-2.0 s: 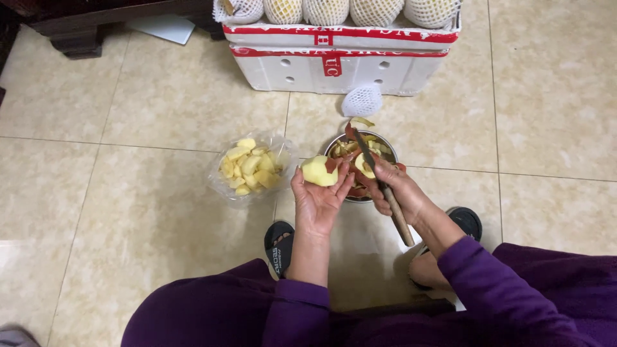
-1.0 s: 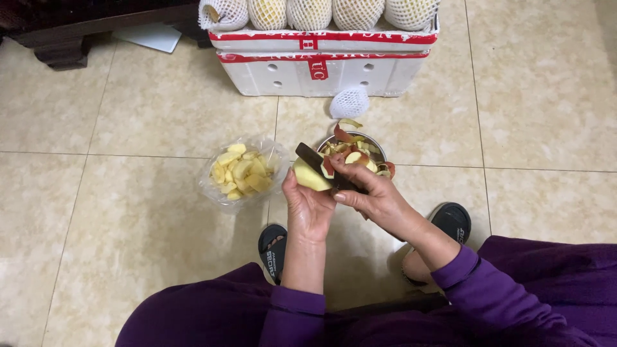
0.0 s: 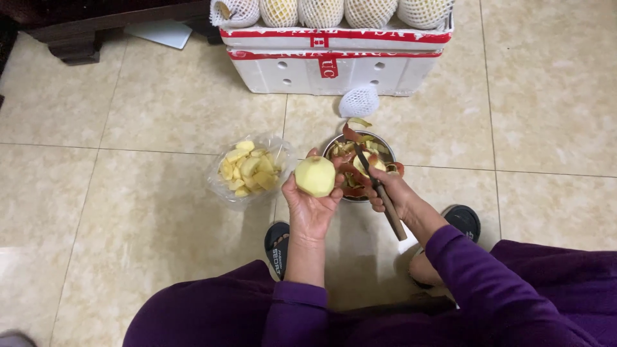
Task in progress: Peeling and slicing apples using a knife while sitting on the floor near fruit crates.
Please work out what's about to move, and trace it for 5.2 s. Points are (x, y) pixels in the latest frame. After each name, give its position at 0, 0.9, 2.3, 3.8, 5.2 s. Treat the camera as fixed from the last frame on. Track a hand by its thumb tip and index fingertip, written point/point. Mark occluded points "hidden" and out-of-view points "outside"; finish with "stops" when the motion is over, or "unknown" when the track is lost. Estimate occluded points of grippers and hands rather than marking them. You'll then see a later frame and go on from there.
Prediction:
wooden-handled knife: (379, 190) (356, 199) (364, 186) (388, 205) (391, 201)
peeled apple piece: (315, 176) (323, 178) (328, 180) (321, 176) (301, 175)
left hand: (289, 172)/(313, 151) (300, 182)/(324, 148) (310, 177)/(320, 145) (309, 182)/(317, 160) (283, 175)/(292, 166)
right hand: (373, 164)/(368, 184) (346, 212)/(338, 164) (357, 180)/(351, 154) (376, 202)/(360, 169) (387, 180)/(380, 182)

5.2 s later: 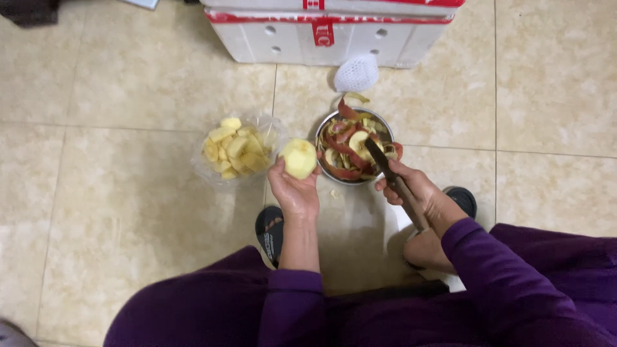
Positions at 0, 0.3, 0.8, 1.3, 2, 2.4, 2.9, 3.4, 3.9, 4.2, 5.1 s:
wooden-handled knife: (394, 182) (350, 202) (333, 205) (358, 157) (354, 107) (354, 109) (360, 133) (411, 150) (410, 128) (441, 137) (454, 231)
peeled apple piece: (299, 158) (286, 165) (266, 177) (274, 174) (291, 161) (297, 160) (302, 155) (309, 163) (326, 160) (344, 162) (399, 164)
left hand: (280, 158)/(289, 147) (264, 164)/(275, 151) (247, 176)/(258, 164) (252, 173)/(264, 158) (276, 163)/(284, 152) (279, 158)/(291, 151) (285, 152)/(294, 144) (291, 156)/(302, 148) (307, 156)/(318, 145) (335, 158)/(334, 144) (365, 145)/(386, 129)
right hand: (391, 160)/(383, 161) (341, 210)/(332, 185) (336, 207)/(314, 189) (348, 166)/(348, 135) (340, 105)/(344, 86) (352, 116)/(342, 82) (357, 146)/(343, 111) (396, 150)/(414, 120) (396, 130)/(405, 97) (429, 113)/(430, 90) (465, 240)/(453, 153)

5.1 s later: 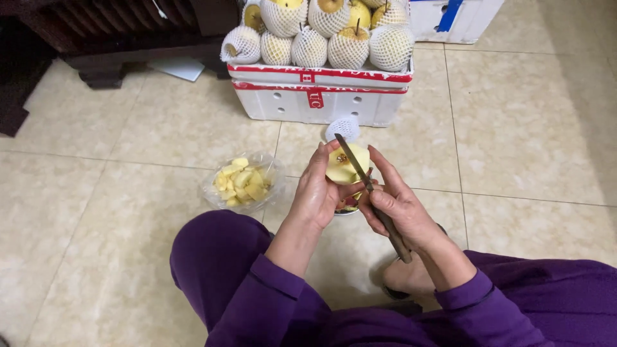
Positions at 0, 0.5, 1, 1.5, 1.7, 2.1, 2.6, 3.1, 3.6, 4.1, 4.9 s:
wooden-handled knife: (372, 194) (355, 193) (351, 199) (349, 199) (353, 200) (374, 189) (351, 216) (346, 217) (319, 204) stops
peeled apple piece: (345, 164) (333, 166) (330, 167) (330, 170) (328, 176) (309, 186) (288, 184) (289, 181) (294, 179) (296, 178) (300, 179)
peeled apple piece: hidden hidden hidden hidden (346, 165) (363, 155) (339, 196) (326, 202) (330, 206) stops
left hand: (320, 146)/(337, 143) (299, 148)/(325, 144) (342, 166)/(327, 145) (339, 162)/(329, 146) (306, 154)/(320, 155) (284, 169)/(306, 167) (271, 180)/(280, 168) (272, 176)/(292, 171) (273, 169)/(296, 163) (276, 167)/(298, 161) (282, 170)/(297, 159)
right hand: (374, 191)/(370, 147) (353, 189)/(355, 150) (347, 191)/(355, 151) (345, 193)/(358, 151) (349, 188)/(354, 151) (382, 164)/(364, 171) (344, 196)/(345, 195) (330, 197)/(339, 186) (306, 220)/(300, 181) (311, 214)/(306, 171) (315, 213)/(310, 164)

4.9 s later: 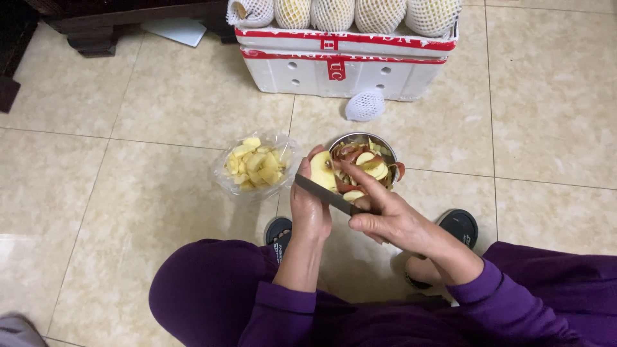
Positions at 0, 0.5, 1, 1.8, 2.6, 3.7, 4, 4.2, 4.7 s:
wooden-handled knife: (355, 210) (366, 194) (371, 195) (373, 207) (373, 202) (378, 185) (370, 190) (374, 172) (338, 207)
peeled apple piece: (323, 171) (345, 163) (348, 165) (343, 171) (347, 175) (301, 175) (301, 175) (301, 173) (312, 168)
left hand: (303, 162)/(318, 146) (340, 172)/(327, 140) (350, 175)/(331, 143) (340, 185)/(338, 151) (351, 192)/(339, 148) (278, 177)/(294, 149) (279, 177)/(296, 152) (283, 180)/(294, 152) (298, 186)/(304, 150)
right hand: (347, 220)/(337, 158) (356, 202)/(360, 153) (357, 205)/(358, 153) (362, 218)/(351, 167) (366, 212)/(353, 168) (371, 164)/(366, 162) (359, 168)/(359, 167) (371, 151)/(367, 139) (330, 210)/(318, 169)

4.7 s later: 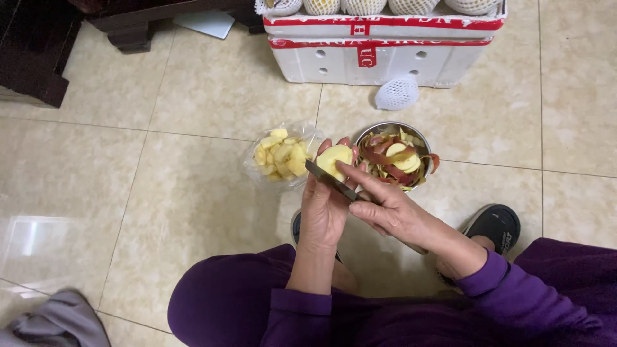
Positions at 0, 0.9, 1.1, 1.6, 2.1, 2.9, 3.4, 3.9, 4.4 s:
wooden-handled knife: (361, 202) (406, 165) (401, 167) (409, 180) (427, 179) (469, 177) (453, 169) (444, 204) (448, 224)
peeled apple piece: (334, 162) (330, 167) (288, 162) (244, 163) hidden hidden hidden hidden hidden
peeled apple piece: (380, 189) (380, 189) (380, 189) (380, 189) (380, 189) (393, 169) (403, 154) (417, 160) (403, 176)
left hand: (319, 181)/(325, 142) (310, 174)/(323, 145) (264, 166)/(281, 146) (237, 151)/(230, 160) (277, 161)/(267, 163) (395, 202)/(397, 192) (400, 142)/(396, 141) (403, 152)/(411, 130) (381, 160)/(401, 150)
right hand: (352, 205)/(339, 163) (403, 140)/(387, 129) (391, 141)/(386, 144) (396, 156)/(396, 159) (415, 157)/(419, 156) (465, 150)/(461, 150) (453, 151)/(441, 133) (431, 215)/(420, 168) (428, 238)/(419, 179)

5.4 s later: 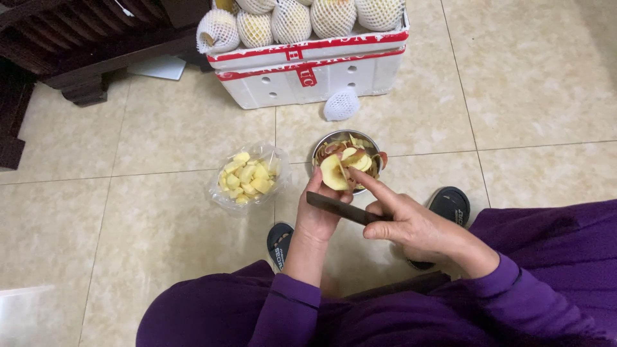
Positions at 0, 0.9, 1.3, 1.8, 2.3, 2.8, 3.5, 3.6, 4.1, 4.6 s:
wooden-handled knife: (372, 219) (364, 195) (366, 194) (371, 194) (369, 190) (382, 180) (367, 172) (366, 181) (335, 183) (366, 198)
peeled apple piece: (335, 173) (342, 165) (348, 162) (345, 164) (344, 165) (321, 163) (306, 164) (310, 162) (314, 161) (306, 169)
left hand: (315, 163)/(337, 154) (334, 171)/(329, 144) (340, 172)/(329, 147) (343, 184)/(329, 164) (352, 184)/(330, 166) (321, 179)/(307, 161) (301, 175)/(294, 156) (305, 175)/(298, 155) (317, 183)/(305, 163) (295, 174)/(295, 153)
right hand: (360, 235)/(346, 167) (352, 204)/(353, 154) (350, 205)/(359, 150) (360, 201)/(360, 146) (362, 187)/(355, 149) (373, 157)/(359, 145) (357, 150)/(355, 142) (349, 158)/(340, 138) (328, 188)/(318, 158) (348, 177)/(333, 141)

